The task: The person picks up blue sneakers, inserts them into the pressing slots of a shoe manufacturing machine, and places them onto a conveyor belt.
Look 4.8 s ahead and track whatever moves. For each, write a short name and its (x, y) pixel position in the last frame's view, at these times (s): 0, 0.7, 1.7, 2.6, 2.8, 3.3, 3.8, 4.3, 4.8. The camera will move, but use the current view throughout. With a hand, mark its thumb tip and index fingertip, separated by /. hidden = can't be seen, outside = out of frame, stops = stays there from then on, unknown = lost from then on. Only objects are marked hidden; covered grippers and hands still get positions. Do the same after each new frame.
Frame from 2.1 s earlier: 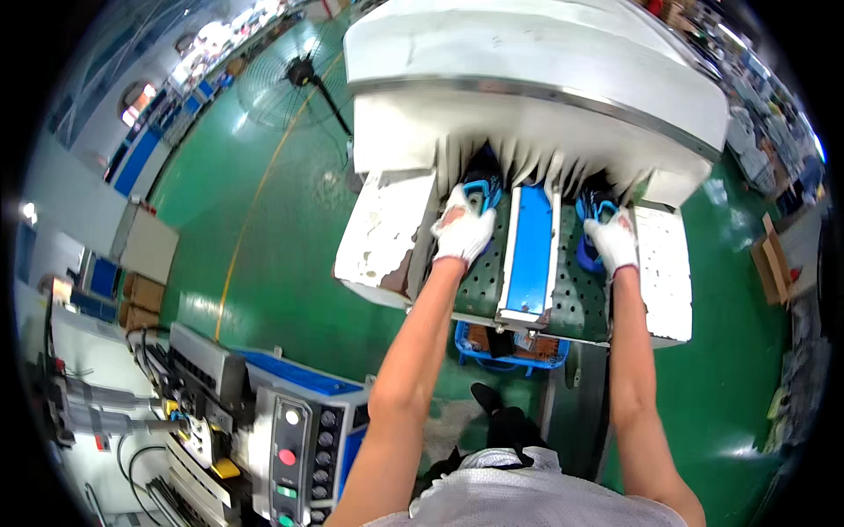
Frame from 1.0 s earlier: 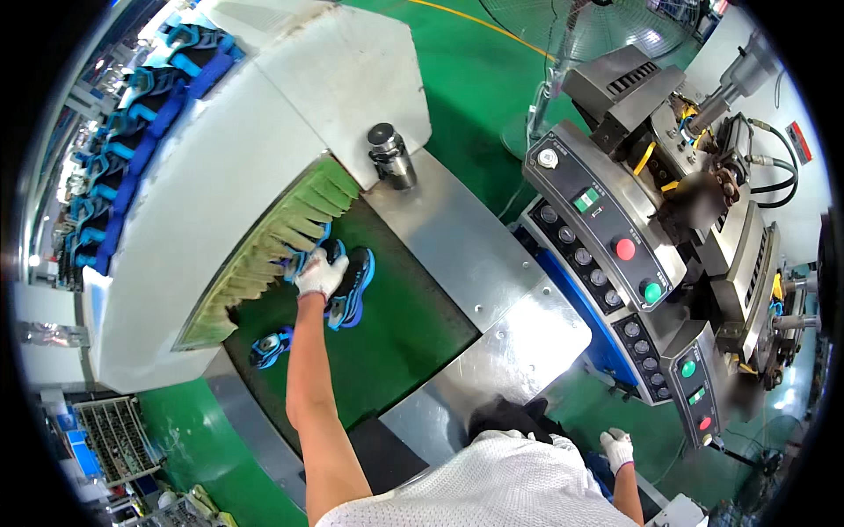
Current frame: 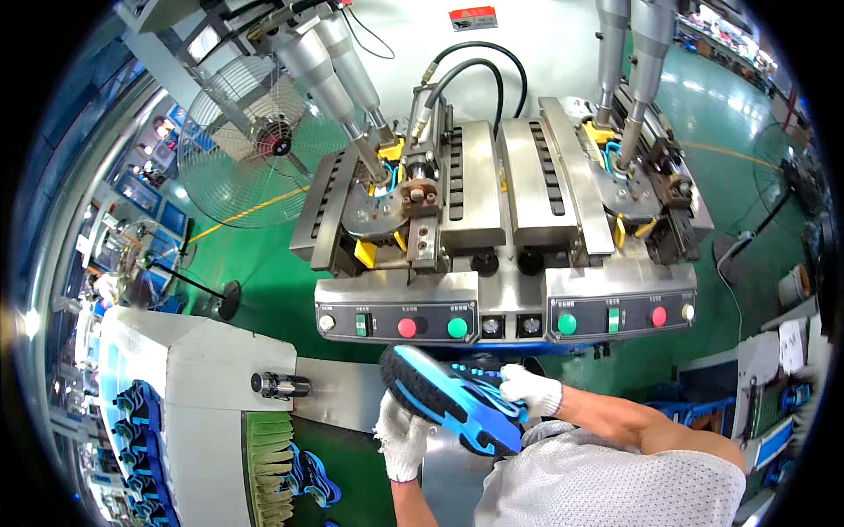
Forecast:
blue and black sneaker: (455, 399) (526, 288) (553, 283) (415, 196) (403, 211) (414, 202) (414, 202) (407, 211) (381, 196)
blue and black sneaker: (384, 179) (384, 179) (396, 196) (396, 423) (408, 453) stops
left hand: (423, 407)/(403, 385) (421, 334)/(397, 310) (401, 201)/(385, 183) (409, 443)/(387, 438) (431, 465)/(412, 464) (430, 459)/(414, 462) (430, 458)/(415, 460) (433, 459)/(417, 461) (433, 450)/(411, 449)
right hand: (493, 398)/(468, 389) (567, 304)/(525, 284) (580, 293)/(553, 269) (401, 196)/(402, 193) (392, 202)/(406, 198) (411, 167)/(413, 165) (408, 167)/(410, 161) (398, 190)/(404, 188) (371, 191)/(384, 170)

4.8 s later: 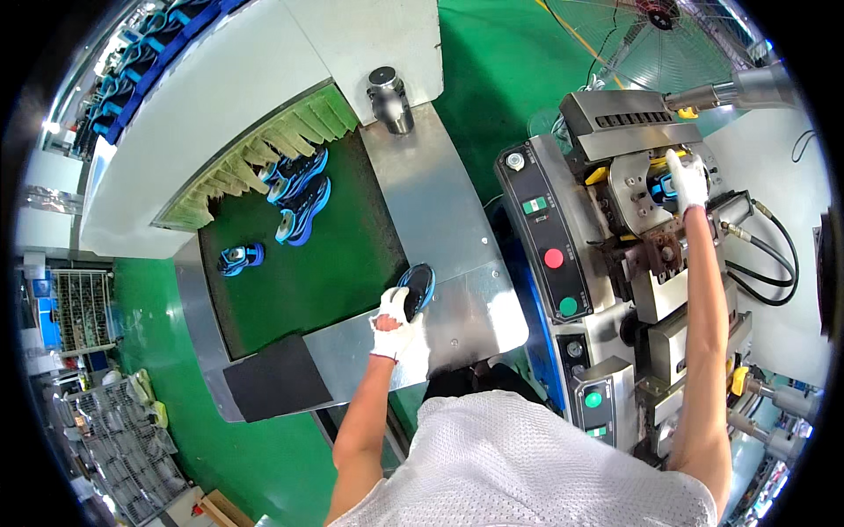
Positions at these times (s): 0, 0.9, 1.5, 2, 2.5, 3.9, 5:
blue and black sneaker: (414, 292) (379, 334) (379, 334) (379, 334) (379, 334) (379, 334) (496, 346)
blue and black sneaker: (712, 396) (712, 396) (712, 396) (712, 396) (687, 365) (435, 306) (505, 393)
blue and black sneaker: (241, 258) (241, 259) (427, 315) (605, 470) (594, 500) (706, 381) (706, 381)
left hand: (421, 314)/(410, 291) (231, 258)/(216, 257) (417, 341)/(422, 331) (670, 434)/(697, 407) (681, 369)/(687, 350) (439, 333)/(416, 312) (463, 368)/(452, 339)
right hand: (672, 162)/(687, 166) (548, 375)/(578, 347) (425, 363)/(457, 333) (589, 485)/(603, 469) (574, 513)/(565, 511) (632, 388)/(663, 389) (489, 393)/(476, 404)

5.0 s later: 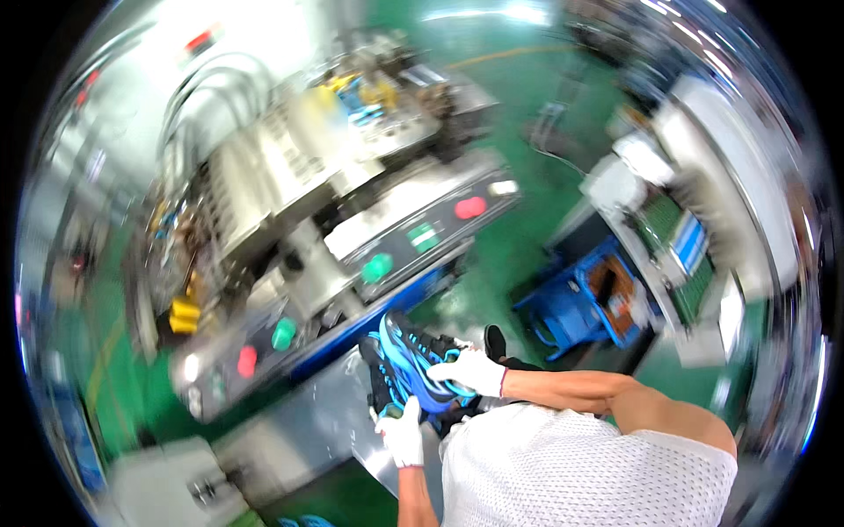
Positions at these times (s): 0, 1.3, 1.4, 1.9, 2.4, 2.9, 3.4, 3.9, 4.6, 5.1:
blue and black sneaker: (150, 252) (150, 252) (150, 252) (150, 252) (150, 252) (150, 252) (150, 252) (150, 252) (191, 265) (190, 390)
blue and black sneaker: (384, 375) (689, 194) (689, 194) (689, 194) (689, 194) (689, 194) hidden hidden hidden hidden
blue and black sneaker: (422, 364) (722, 253) (722, 253) (722, 253) (722, 253) (722, 253) hidden hidden hidden hidden
blue and black sneaker: hidden hidden hidden outside (376, 514) (345, 449) (309, 270) (307, 258) (321, 234) (190, 284)
left hand: (418, 400)/(396, 411) (574, 290)/(566, 282) (457, 371)/(446, 376) outside (388, 507)/(376, 517) (338, 445)/(309, 431) (291, 374)/(265, 362) (210, 357)/(193, 342) (197, 262)/(175, 268) (220, 403)/(193, 407)
right hand: (432, 373)/(451, 379) (649, 245)/(650, 234) (559, 283)/(552, 274) (524, 304)/(525, 301) (432, 371)/(427, 352) (366, 407)/(357, 420) (377, 266)/(323, 270) (370, 259)/(329, 264) (370, 251)/(356, 235) (210, 279)/(205, 275)

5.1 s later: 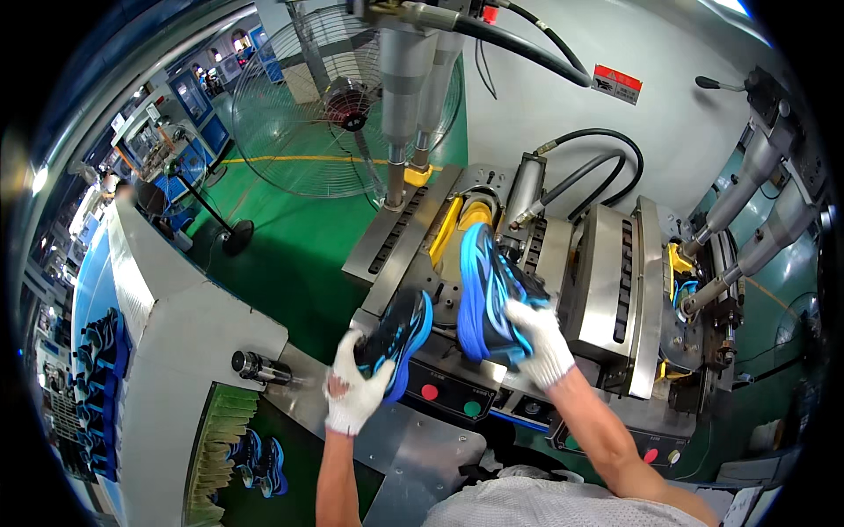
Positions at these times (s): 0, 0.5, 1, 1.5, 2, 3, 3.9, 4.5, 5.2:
blue and black sneaker: (394, 343) (388, 500) (384, 507) stops
blue and black sneaker: (684, 298) (684, 298) (684, 298) (684, 298) (684, 298) (684, 298) (628, 391) (431, 481) (435, 482)
blue and black sneaker: (498, 295) (483, 245) (446, 268) (458, 236) stops
blue and black sneaker: (272, 466) (272, 466) (272, 466) (272, 466) (304, 479) (649, 449) (672, 356) (639, 305) (671, 291)
left hand: (389, 365)/(360, 334) (403, 516)/(381, 511) (405, 515)/(383, 513) (291, 478)/(268, 473) (304, 479)/(292, 477) (646, 383)/(642, 356) (592, 408)/(589, 374) (438, 490)/(405, 492) (415, 523)/(380, 519)
right hand: (508, 306)/(503, 294) (475, 234)/(474, 236) (428, 267)/(438, 243) (485, 415)/(495, 385) (465, 502)/(484, 475) (635, 478)/(643, 462) (683, 365)/(682, 357) (637, 306)/(643, 307) (477, 497)/(488, 454)

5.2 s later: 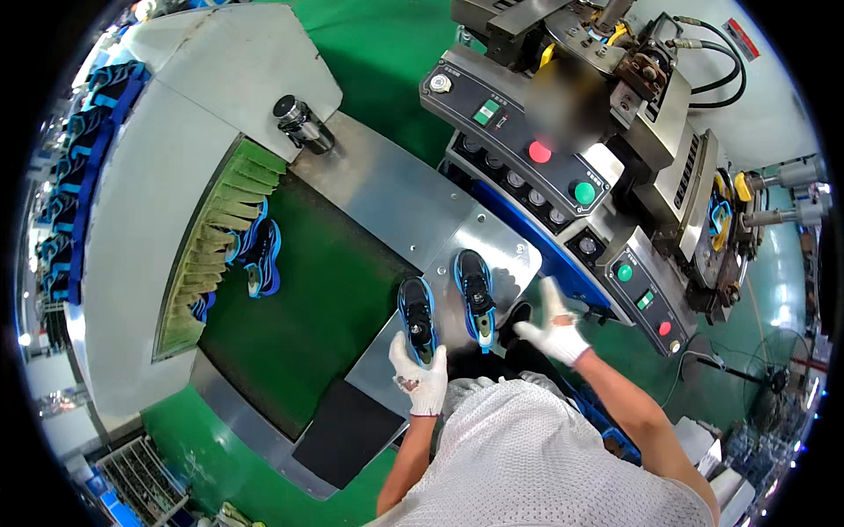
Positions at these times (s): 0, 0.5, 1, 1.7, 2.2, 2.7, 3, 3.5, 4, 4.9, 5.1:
blue and black sneaker: (417, 320) (446, 287) (627, 426) (680, 514) (682, 504) (682, 504) (682, 504) (682, 504) hidden hidden hidden
blue and black sneaker: (475, 298) (502, 299) (614, 456) outside hidden hidden hidden outside hidden hidden hidden
blue and black sneaker: (587, 38) (587, 38) (587, 38) (587, 38) (587, 38) (587, 38) (587, 38) (587, 38) (587, 38) (589, 52) (570, 54)
blue and black sneaker: (264, 258) (264, 258) (264, 258) (264, 258) (264, 258) (264, 258) (286, 275) (470, 298) (693, 247) (685, 216) (693, 217)
left hand: (441, 348)/(399, 335) (444, 307)/(414, 280) (599, 426)/(616, 398) (660, 501)/(676, 488) (424, 294)/(414, 287) (238, 242)/(230, 243) (292, 278)/(278, 277) (457, 316)/(443, 278) (556, 200)/(553, 168) (565, 72)/(566, 51) (564, 72)/(550, 38)
right hand: (520, 328)/(542, 279) (499, 311)/(511, 317) (592, 455)/(567, 455) outside (551, 384)/(543, 384) (569, 347)/(574, 353) (560, 366)/(558, 368) (509, 293)/(480, 299) (690, 297)/(680, 239) (678, 260)/(671, 220) (692, 262)/(678, 225)

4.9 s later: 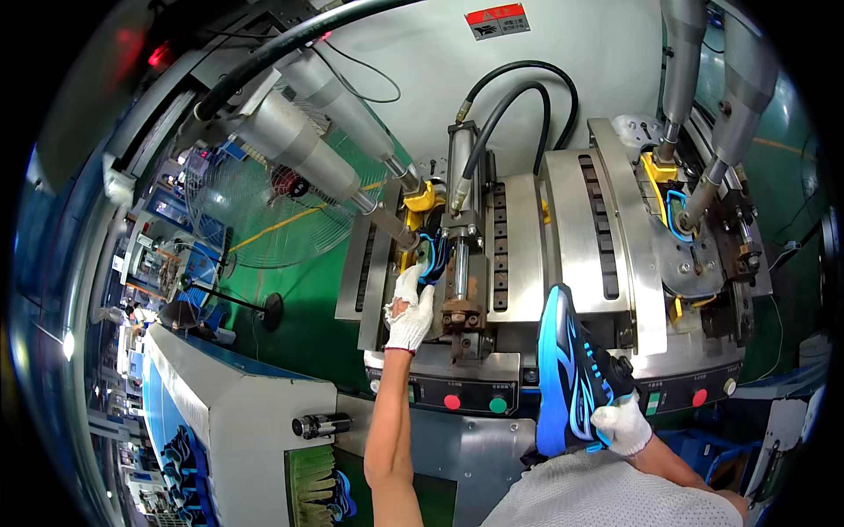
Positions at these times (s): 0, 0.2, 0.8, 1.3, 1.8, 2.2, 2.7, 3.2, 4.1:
blue and black sneaker: (429, 253) (432, 244) (409, 273) (429, 472) (458, 499) (456, 496) (464, 500) stops
blue and black sneaker: (578, 373) (586, 369) (571, 361) (455, 245) (456, 234) (416, 274) (416, 274) hidden hidden
blue and black sneaker: outside outside outside outside outside outside outside outside (648, 457)
left hand: (430, 288)/(418, 266) (443, 262)/(412, 241) (410, 278)/(378, 261) (443, 481)/(418, 476) (482, 503)/(460, 505) (488, 499)/(462, 496) outside outside (656, 375)/(654, 335)
right hand: (591, 418)/(583, 363) (601, 418)/(594, 360) (589, 394)/(587, 370) (445, 234)/(446, 236) (441, 222)/(446, 223) (502, 382)/(479, 350) (588, 403)/(580, 370) (562, 472)/(575, 438) (644, 472)/(639, 448)

